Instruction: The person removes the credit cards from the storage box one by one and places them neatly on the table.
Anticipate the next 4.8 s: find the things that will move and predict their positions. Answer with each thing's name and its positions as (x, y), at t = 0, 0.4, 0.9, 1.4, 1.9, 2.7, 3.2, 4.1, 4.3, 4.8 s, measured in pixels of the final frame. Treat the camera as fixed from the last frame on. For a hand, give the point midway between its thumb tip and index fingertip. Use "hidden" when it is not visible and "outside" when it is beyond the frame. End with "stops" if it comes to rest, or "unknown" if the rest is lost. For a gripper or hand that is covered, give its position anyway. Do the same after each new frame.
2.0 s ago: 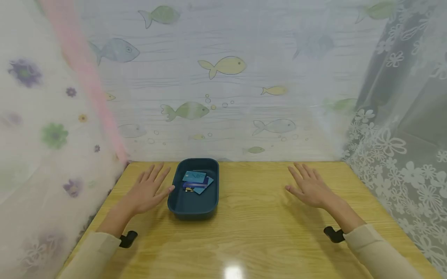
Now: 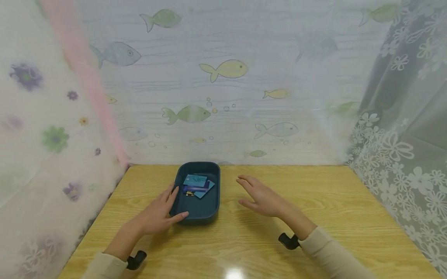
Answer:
right hand: (235, 189) (227, 187) (220, 187) (209, 187) (200, 184) (193, 178) (193, 178) (195, 183) stops

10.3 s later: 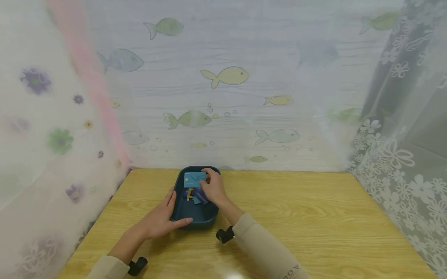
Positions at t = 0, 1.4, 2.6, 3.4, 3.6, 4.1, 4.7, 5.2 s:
light blue credit card: (196, 180) (214, 178) (230, 178) (236, 182) (237, 183) (235, 185) stops
right hand: (199, 175) (218, 175) (234, 175) (240, 178) (240, 180) (238, 182) stops

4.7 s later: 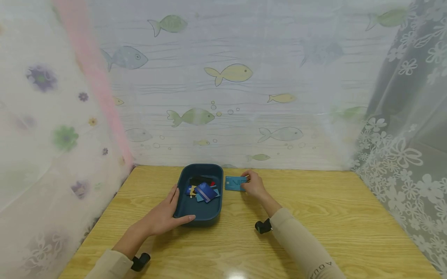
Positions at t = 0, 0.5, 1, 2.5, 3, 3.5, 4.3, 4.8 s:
right hand: (239, 181) (239, 182) (238, 182) (239, 182) (239, 183) (239, 183) (236, 180) (226, 178)

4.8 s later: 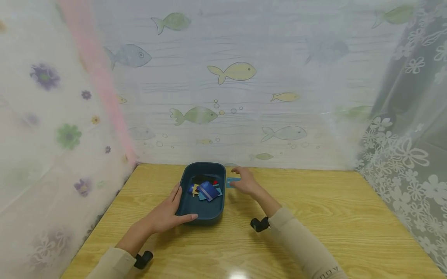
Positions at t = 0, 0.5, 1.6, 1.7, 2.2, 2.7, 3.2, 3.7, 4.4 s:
dark blue striped credit card: (208, 191) (208, 191) (203, 188) (201, 188) (201, 188) (200, 188) (200, 188) (198, 189) (194, 191)
right hand: (229, 177) (222, 180) (200, 185) (200, 185) (204, 185) (204, 187) (203, 187) (200, 190) (194, 192)

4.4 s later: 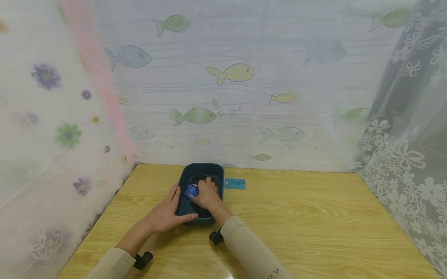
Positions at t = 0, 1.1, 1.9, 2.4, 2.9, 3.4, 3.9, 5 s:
dark blue striped credit card: (193, 191) (192, 193) (192, 191) (194, 189) (194, 185) (194, 183) (202, 187) (225, 184)
right hand: (193, 193) (194, 189) (195, 184) (196, 182) (197, 179) (198, 178) (205, 181) (228, 179)

